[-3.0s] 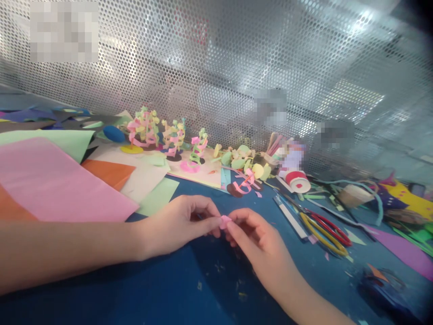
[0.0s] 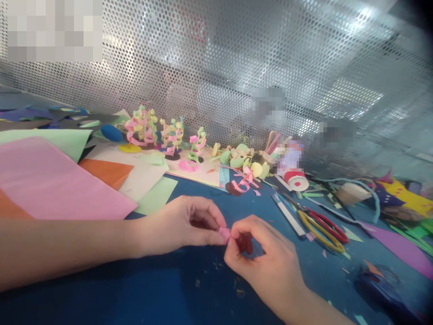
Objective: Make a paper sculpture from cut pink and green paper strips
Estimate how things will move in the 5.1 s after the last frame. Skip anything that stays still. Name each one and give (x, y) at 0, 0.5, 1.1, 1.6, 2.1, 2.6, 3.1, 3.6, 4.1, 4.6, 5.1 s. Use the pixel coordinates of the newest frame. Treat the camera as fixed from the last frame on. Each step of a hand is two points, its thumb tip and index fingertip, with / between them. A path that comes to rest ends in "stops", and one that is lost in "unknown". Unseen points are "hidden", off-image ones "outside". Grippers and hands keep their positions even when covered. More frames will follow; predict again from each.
small pink paper star: (225, 234) (223, 231) (221, 218) (223, 222) (223, 228) (223, 225) (221, 222) (222, 219) (222, 224) (225, 230) (225, 229)
left hand: (226, 241)/(225, 232) (226, 240)/(226, 230) (221, 224)/(224, 216) (223, 228)/(226, 220) (225, 236)/(228, 228) (224, 231)/(224, 225) (225, 230)/(221, 222) (224, 226)/(225, 219) (224, 231)/(227, 225) (225, 241)/(231, 229) (224, 238)/(228, 229)
right hand: (235, 238)/(234, 242) (234, 238)/(233, 241) (235, 225)/(232, 224) (233, 226)/(231, 227) (237, 233)/(233, 235) (235, 230)/(232, 234) (231, 232)/(227, 236) (234, 226)/(232, 226) (234, 230)/(229, 232) (236, 236)/(233, 241) (235, 235)/(232, 240)

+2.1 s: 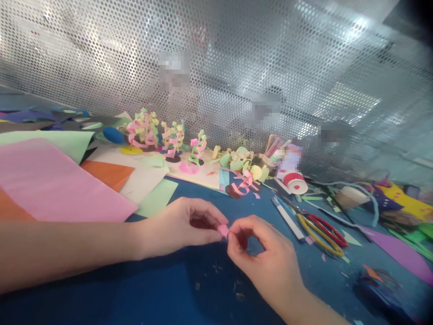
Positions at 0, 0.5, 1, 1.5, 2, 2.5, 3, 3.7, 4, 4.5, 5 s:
small pink paper star: (223, 231) (223, 228) (222, 225) (223, 222) (222, 227) (225, 233) (226, 231) (224, 227) (224, 227) (222, 234) (223, 226)
left hand: (226, 239)/(228, 231) (224, 233)/(224, 228) (225, 232)/(222, 225) (224, 228)/(226, 222) (224, 234)/(227, 228) (225, 244)/(231, 232) (224, 241)/(228, 232) (228, 229)/(228, 227) (226, 229)/(229, 228) (224, 236)/(228, 237) (226, 229)/(226, 225)
right hand: (236, 236)/(233, 238) (235, 233)/(232, 237) (231, 235)/(227, 238) (234, 228)/(232, 229) (234, 233)/(230, 235) (236, 238)/(233, 244) (235, 238)/(232, 243) (235, 232)/(231, 232) (234, 231)/(231, 231) (233, 239)/(228, 242) (234, 231)/(231, 230)

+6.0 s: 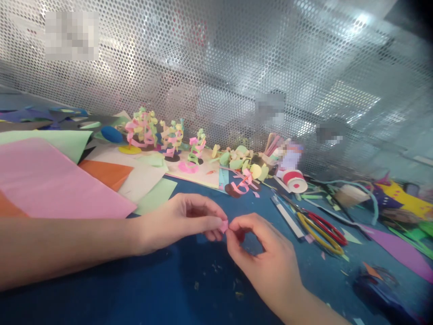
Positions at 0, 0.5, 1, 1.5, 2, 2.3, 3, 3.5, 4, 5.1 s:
left hand: (224, 225)/(228, 225) (225, 229)/(224, 225) (223, 227)/(223, 217) (223, 227)/(224, 224) (222, 238)/(232, 230) (222, 234)/(230, 229) (225, 224)/(227, 222) (224, 231)/(229, 227) (225, 218)/(225, 236) (222, 218)/(223, 225)
right hand: (234, 232)/(232, 235) (232, 233)/(229, 237) (231, 227)/(228, 226) (233, 231)/(229, 231) (235, 232)/(231, 236) (235, 233)/(231, 234) (233, 229)/(230, 227) stops

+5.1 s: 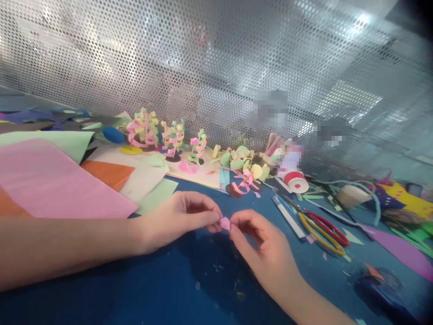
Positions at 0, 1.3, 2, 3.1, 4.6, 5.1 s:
left hand: (223, 218)/(224, 225) (220, 226)/(219, 228) (225, 225)/(225, 223) (224, 228)/(224, 226) stops

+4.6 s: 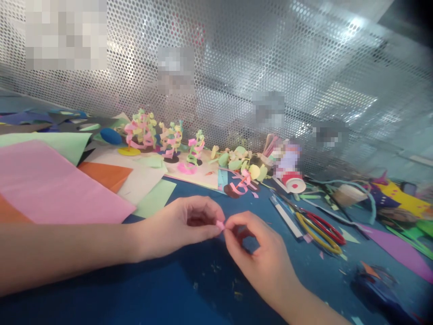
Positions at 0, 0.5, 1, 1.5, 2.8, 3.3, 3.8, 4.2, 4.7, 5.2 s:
small pink paper star: (221, 226) (219, 224) (218, 223) (219, 220) (287, 198) (279, 190) (280, 232) (284, 250) stops
pink paper spiral on dark round base: (239, 184) (239, 184) (239, 184) (239, 184) (248, 181) (243, 181) (247, 182) (249, 183) (258, 194) (269, 208)
dark blue hot glue gun: (380, 291) (380, 291) (380, 291) (380, 291) (380, 291) (380, 291) (380, 291) (380, 291) (384, 298) (409, 267)
left hand: (223, 229)/(225, 224) (221, 230)/(223, 226) (221, 228)/(220, 216) (220, 224)/(220, 221) (252, 175)/(247, 168) (253, 182)/(247, 166) (260, 178)/(251, 165) (261, 179)/(253, 167) (268, 184)/(263, 175) (279, 199)/(270, 183)
right hand: (230, 233)/(227, 233) (227, 229)/(225, 232) (226, 228)/(223, 227) (227, 225)/(221, 227) (296, 202)/(292, 200) (284, 194)/(283, 190) (289, 237)/(286, 236) (345, 260)/(337, 249) (412, 321)/(398, 305) (420, 285)/(367, 273)

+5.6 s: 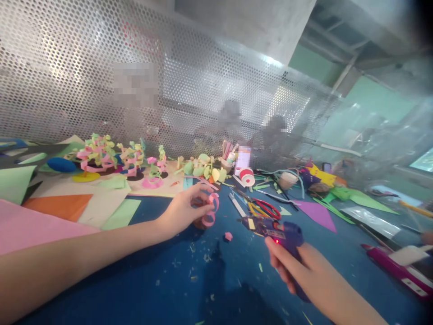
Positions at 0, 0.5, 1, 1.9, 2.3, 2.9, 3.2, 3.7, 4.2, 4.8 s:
pink paper spiral on dark round base: (208, 212) (208, 215) stops
dark blue hot glue gun: (277, 235) (273, 231) (267, 221) (253, 223) (253, 223) (253, 223) (252, 225) (250, 226) (250, 225) (287, 221)
left hand: (212, 206)/(214, 193) (213, 211)/(213, 199) (212, 212)/(213, 201) (212, 211)/(208, 199) (212, 212)/(208, 199) (212, 212)/(207, 201) (212, 212)/(207, 201) stops
right hand: (264, 237)/(273, 267) (261, 235)/(272, 268) (253, 224)/(258, 254) (237, 230)/(247, 254) (238, 230)/(249, 256) (239, 231)/(249, 258) (238, 231)/(248, 258) (237, 230)/(249, 259) (236, 231)/(250, 261) (271, 226)/(269, 243)

